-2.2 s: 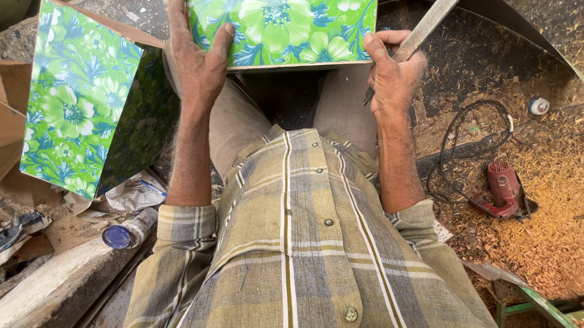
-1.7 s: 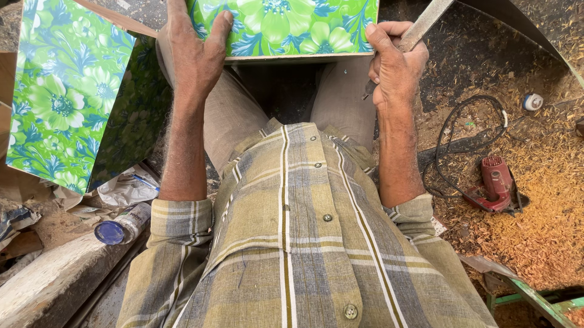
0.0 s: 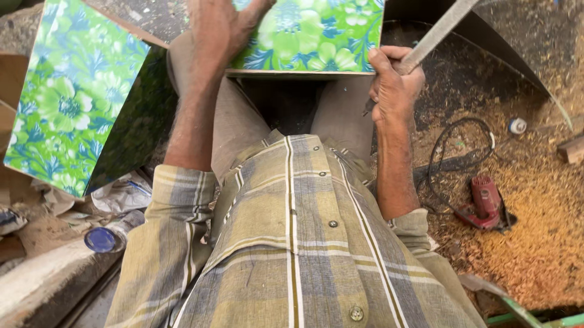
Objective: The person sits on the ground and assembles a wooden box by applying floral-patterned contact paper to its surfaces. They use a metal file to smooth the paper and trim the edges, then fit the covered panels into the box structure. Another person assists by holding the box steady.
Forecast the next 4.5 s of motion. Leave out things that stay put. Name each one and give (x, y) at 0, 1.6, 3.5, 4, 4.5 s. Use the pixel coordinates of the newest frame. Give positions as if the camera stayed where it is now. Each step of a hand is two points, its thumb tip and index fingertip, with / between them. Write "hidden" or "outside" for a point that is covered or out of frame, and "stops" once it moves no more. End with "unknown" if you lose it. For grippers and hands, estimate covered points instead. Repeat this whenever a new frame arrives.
green floral-covered wooden box: (303, 35) (293, 40) (284, 21) (284, 20) (289, 22)
long metal file: (431, 40) (425, 35) hidden hidden outside
left hand: (270, 1)/outside (310, 25)/outside (259, 4)/outside (254, 12)/outside (262, 13)/outside
right hand: (372, 52)/(382, 53) (371, 53)/(378, 56) outside outside outside

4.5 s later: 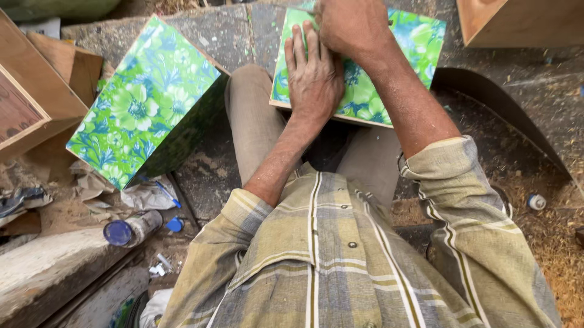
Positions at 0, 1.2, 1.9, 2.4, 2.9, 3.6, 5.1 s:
green floral-covered wooden box: (358, 67) (356, 64) (356, 53) (366, 50) (370, 29) (378, 38) (359, 58)
long metal file: (308, 6) hidden (419, 19) (398, 6) (407, 1) outside hidden
left hand: (335, 55)/(318, 27) (371, 71)/(338, 23) (400, 74)/(388, 32) (409, 75)/(400, 26) (420, 50)/(408, 3) (414, 67)/(409, 18) (393, 89)/(386, 43)
right hand: (319, 19)/(322, 13) (374, 23)/(373, 19) (398, 33)/(416, 28) (413, 15)/(416, 10) (409, 11)/(408, 7) (430, 23)/(431, 18) (437, 54)/(434, 54)

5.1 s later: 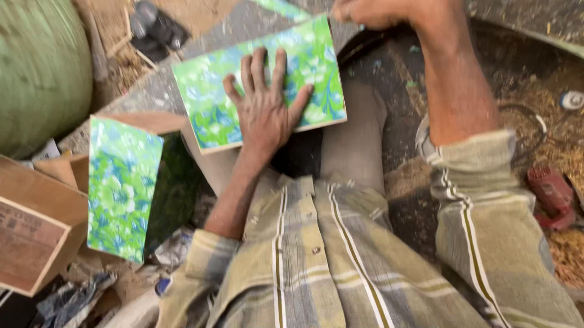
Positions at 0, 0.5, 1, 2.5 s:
green floral-covered wooden box: (261, 86) (266, 75) (278, 91) (272, 66)
long metal file: hidden (366, 34) (381, 37) (390, 18)
left hand: (308, 94)/(278, 59) (313, 78)/(281, 36) (333, 57)/(309, 17) (280, 43)/(252, 15)
right hand: (344, 31)/(345, 29) (338, 60)/(353, 50) (348, 90)/(352, 90) (349, 70)/(357, 67)

